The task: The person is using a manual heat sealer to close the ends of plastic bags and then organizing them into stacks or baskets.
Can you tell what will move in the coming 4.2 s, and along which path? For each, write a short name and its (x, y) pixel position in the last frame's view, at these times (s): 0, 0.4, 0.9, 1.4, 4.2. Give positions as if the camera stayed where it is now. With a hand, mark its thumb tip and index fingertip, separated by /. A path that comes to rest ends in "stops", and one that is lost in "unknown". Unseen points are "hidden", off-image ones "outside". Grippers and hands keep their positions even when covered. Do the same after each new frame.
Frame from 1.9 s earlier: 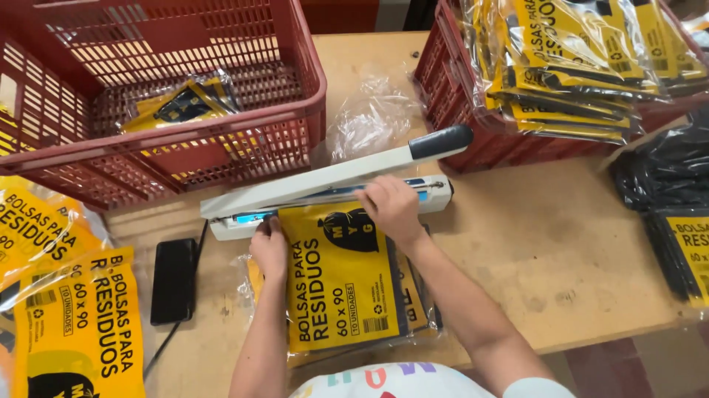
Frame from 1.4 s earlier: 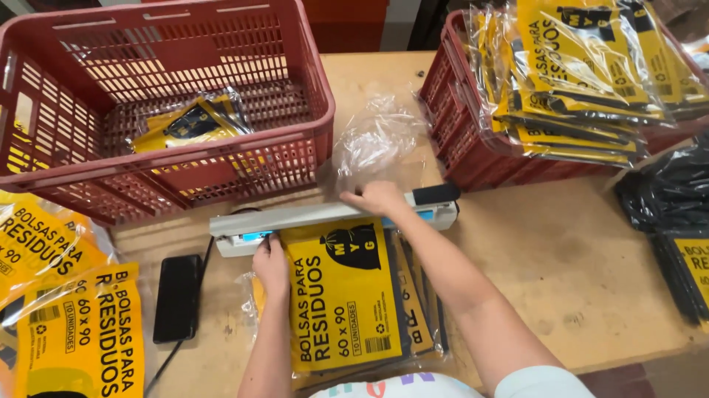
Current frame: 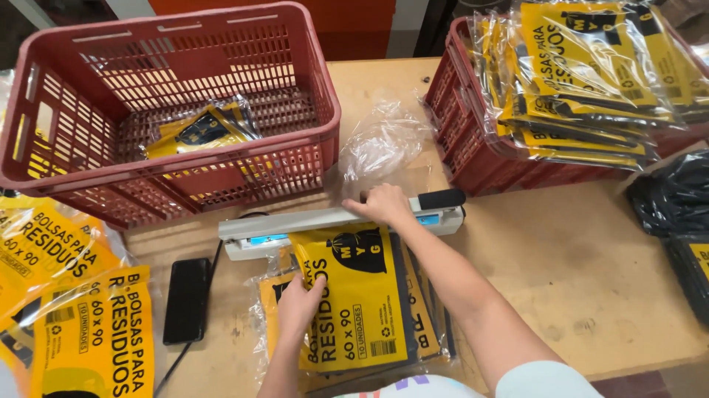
yellow 60x90 trash bag pack: (352, 296) (351, 291) (354, 301) (479, 313) hidden
yellow 60x90 trash bag pack: (204, 133) (204, 133) (204, 133) (204, 133) (14, 37)
left hand: (323, 279)/(318, 282) (318, 287)/(301, 277) (336, 325)/(331, 314) (372, 320)/(383, 337) (123, 305)/(119, 306)
right hand: (342, 199)/(376, 212) (346, 195)/(354, 185) (418, 252)/(413, 248) (574, 274)/(568, 273) (73, 18)/(65, 6)

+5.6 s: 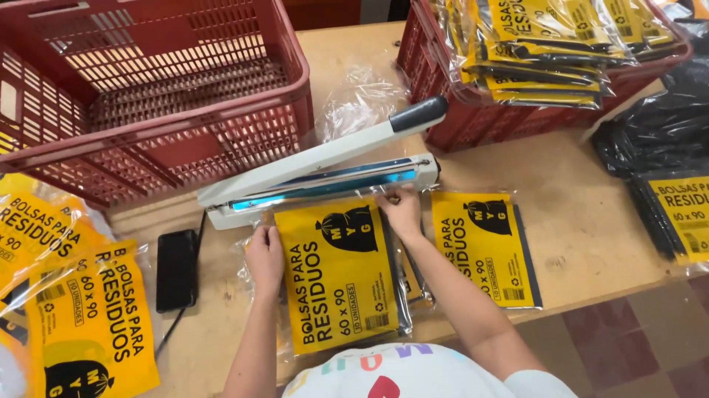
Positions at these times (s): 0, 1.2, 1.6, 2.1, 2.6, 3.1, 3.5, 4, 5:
yellow 60x90 trash bag pack: (339, 272) (336, 255) (335, 254) (335, 250) (336, 250) (338, 254) (355, 256) (482, 259) (483, 256)
yellow 60x90 trash bag pack: hidden (351, 331) (351, 331) (351, 331) (351, 331) (351, 331) (351, 331) (344, 282) (334, 261)
left hand: (277, 231)/(281, 235) (267, 209)/(272, 209) (296, 227)/(295, 237) (308, 231)/(302, 236) (307, 237)/(299, 238) (303, 246)/(290, 240) (327, 262)/(328, 253) (299, 257)/(274, 251) (274, 218)/(276, 217)
right hand: (373, 199)/(380, 200) (321, 159)/(341, 166) (315, 163)/(346, 170) (317, 164)/(346, 171) (316, 161)/(347, 172) (332, 158)/(336, 150) (395, 232)/(404, 217) (465, 224)/(479, 216) (315, 149)/(322, 148)

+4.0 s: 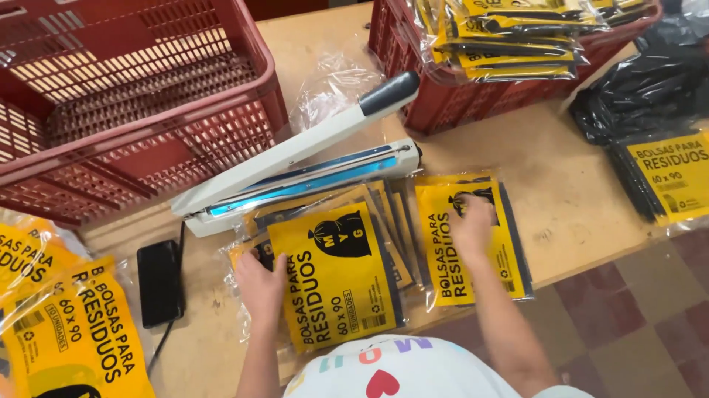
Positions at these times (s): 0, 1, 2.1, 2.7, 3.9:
yellow 60x90 trash bag pack: (335, 276) (323, 255) (322, 255) (327, 248) (443, 232)
left hand: (285, 257)/(258, 253) (256, 219)/(258, 218) (292, 240)/(287, 243) (296, 242)/(290, 242) (445, 262)/(416, 230)
right hand: (450, 206)/(464, 197) (288, 145)/(296, 143) (290, 159)/(319, 160) (292, 156)/(325, 161) (483, 228)/(501, 218)

